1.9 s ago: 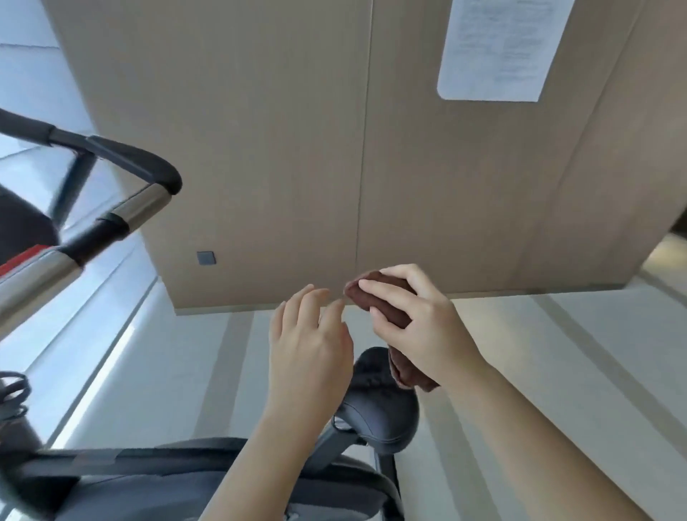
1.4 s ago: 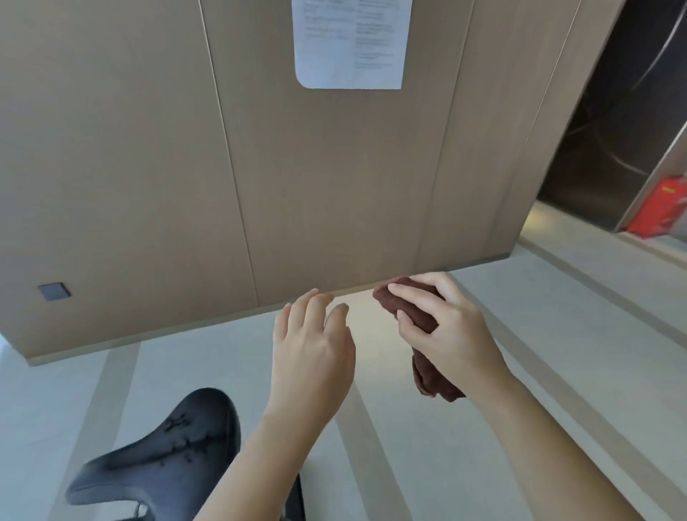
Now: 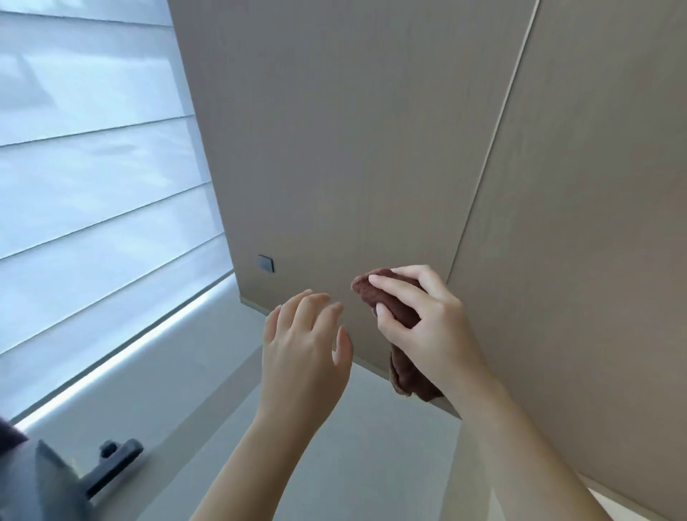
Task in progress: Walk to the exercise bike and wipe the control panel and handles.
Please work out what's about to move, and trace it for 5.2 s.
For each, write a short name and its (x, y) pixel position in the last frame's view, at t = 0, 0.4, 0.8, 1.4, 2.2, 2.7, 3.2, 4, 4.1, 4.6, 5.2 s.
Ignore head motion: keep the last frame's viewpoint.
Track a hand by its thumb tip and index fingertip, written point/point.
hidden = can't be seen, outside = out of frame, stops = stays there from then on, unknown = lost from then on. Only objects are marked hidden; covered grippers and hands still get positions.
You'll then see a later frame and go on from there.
brown cleaning cloth: (401, 315) (322, 202) (221, 199) outside outside outside outside outside outside outside outside
left hand: (334, 337)/(334, 316) (271, 210)/(265, 198) (145, 202)/(131, 196) outside outside outside outside outside outside outside outside
right hand: (379, 305)/(368, 278) (304, 199)/(291, 181) (201, 201)/(181, 181) outside outside outside outside outside outside outside outside

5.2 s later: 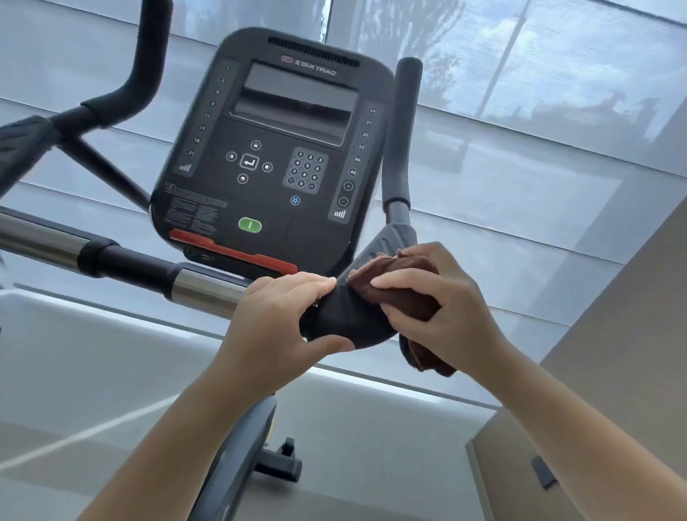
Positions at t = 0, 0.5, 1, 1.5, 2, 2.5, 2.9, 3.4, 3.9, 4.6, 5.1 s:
brown cleaning cloth: (410, 303) (406, 308) (395, 308) (427, 296) (429, 304) (443, 287) (434, 139) (421, 122) (416, 131) (424, 211) (427, 219)
left hand: (352, 347)/(334, 291) (351, 346)/(333, 291) (353, 344)/(338, 283) (381, 303)/(385, 242) (390, 309)/(408, 237) (397, 282)/(399, 241) (409, 222)/(408, 177) (414, 220)/(412, 176) (413, 219)/(417, 175) (408, 235)/(407, 210) (396, 245)/(393, 225)
right hand: (384, 302)/(371, 282) (381, 300)/(373, 280) (377, 300)/(368, 276) (424, 274)/(432, 254) (428, 286)/(437, 264) (429, 270)/(431, 249) (437, 116)/(445, 101) (418, 103)/(424, 84) (419, 108)/(423, 89) (408, 194)/(410, 175) (404, 221)/(397, 199)

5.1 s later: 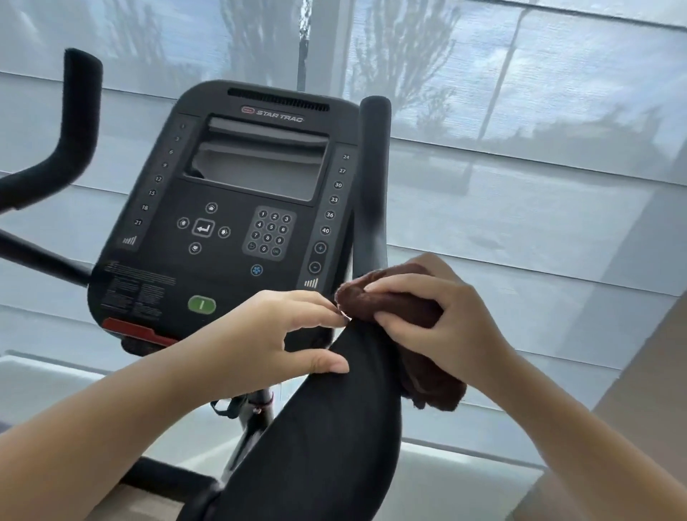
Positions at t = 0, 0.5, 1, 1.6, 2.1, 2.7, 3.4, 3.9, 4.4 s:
brown cleaning cloth: (406, 314) (402, 298) (397, 226) (367, 146) (358, 146) (352, 213) (351, 203) (400, 289) (408, 316)
left hand: (358, 367)/(361, 321) (344, 392)/(365, 324) (345, 381)/(361, 320) (342, 373)/(361, 315) (344, 370)/(362, 312) (347, 370)/(364, 312) (345, 374)/(362, 315) (341, 378)/(362, 320) (357, 377)/(362, 324)
right hand: (375, 316)/(360, 288) (376, 290)/(366, 262) (380, 218)/(375, 189) (354, 148)/(351, 128) (344, 149)/(338, 130) (344, 226)/(335, 214) (341, 205)/(334, 194) (369, 271)/(350, 252) (379, 294)/(371, 273)

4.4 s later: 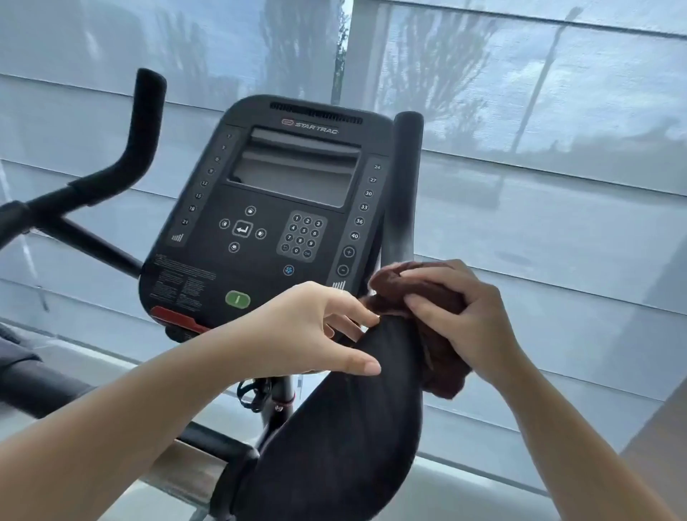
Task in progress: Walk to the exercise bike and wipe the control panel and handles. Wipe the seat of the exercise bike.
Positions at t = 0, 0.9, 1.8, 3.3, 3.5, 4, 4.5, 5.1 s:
brown cleaning cloth: (432, 317) (435, 328) (434, 190) (425, 271) (419, 261) (438, 310) outside hidden
left hand: (381, 369)/(387, 321) (423, 379)/(392, 311) (415, 335)/(408, 304) (419, 331)/(409, 302) (417, 329)/(407, 301) (405, 358)/(390, 329) outside unknown
right hand: (404, 295)/(397, 275) (417, 314)/(424, 291) (438, 169)/(437, 151) (422, 256)/(425, 242) (418, 245)/(419, 232) (428, 305)/(425, 282) outside unknown

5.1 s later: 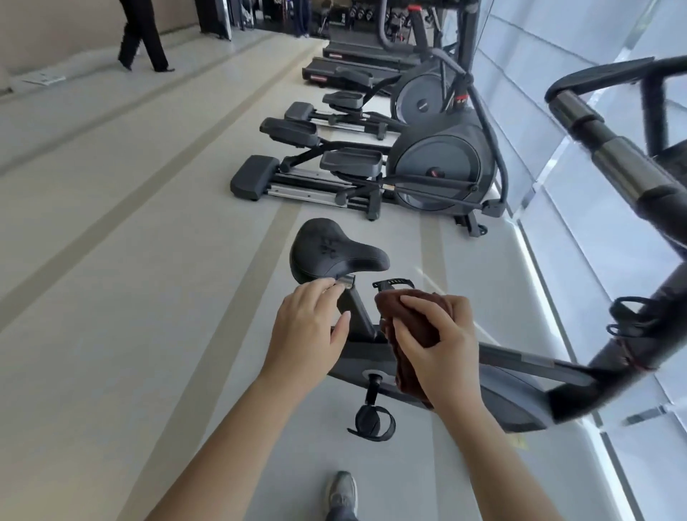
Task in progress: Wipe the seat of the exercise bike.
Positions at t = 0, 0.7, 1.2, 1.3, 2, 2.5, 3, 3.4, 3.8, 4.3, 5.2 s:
brown cleaning cloth: (412, 331) (340, 253) (335, 242) (327, 255) (337, 230) (377, 249) (373, 249) (327, 243) (312, 243) (334, 271) (306, 270)
left hand: (340, 318)/(339, 292) (313, 260)/(305, 238) (306, 262)/(313, 229) (304, 259)/(315, 228) (301, 252)/(316, 227) (296, 247)/(323, 224) (292, 245)/(332, 230) (296, 236)/(332, 228) (293, 241)/(348, 236) (291, 243)/(346, 240) (289, 242)/(343, 241)
right hand: (394, 322)/(399, 300) (332, 247)/(337, 236) (330, 236)/(335, 229) (322, 249)/(327, 242) (335, 218)/(340, 216) (381, 237)/(388, 236) (377, 239)/(385, 237) (330, 237)/(338, 235) (322, 243)/(326, 229) (344, 263)/(352, 256) (310, 264)/(317, 253)

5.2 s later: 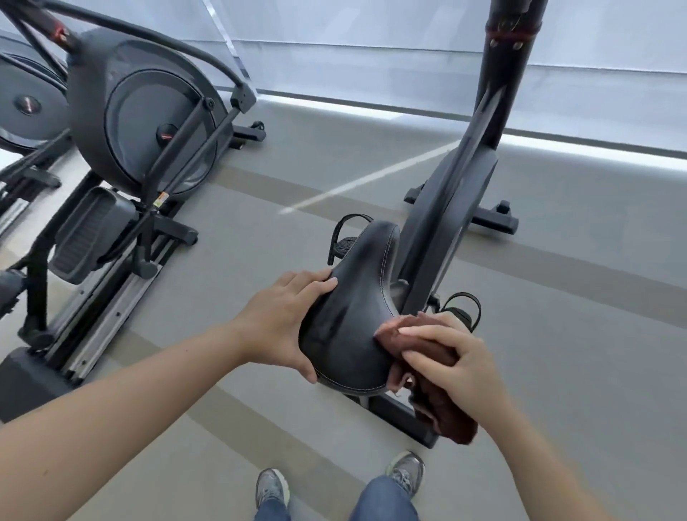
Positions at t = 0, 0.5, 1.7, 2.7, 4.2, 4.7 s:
brown cleaning cloth: (423, 367) (404, 387) (383, 394) (310, 379) (279, 295) (320, 317)
left hand: (316, 384)/(335, 279) (315, 382)/(334, 276) (288, 357)/(342, 285) (324, 274)/(345, 289) (350, 253)/(366, 266) (359, 253)/(364, 264)
right hand: (399, 357)/(391, 337) (401, 356)/(405, 341) (406, 365)/(416, 359) (344, 380)/(356, 383) (296, 297)/(305, 307) (348, 311)/(363, 317)

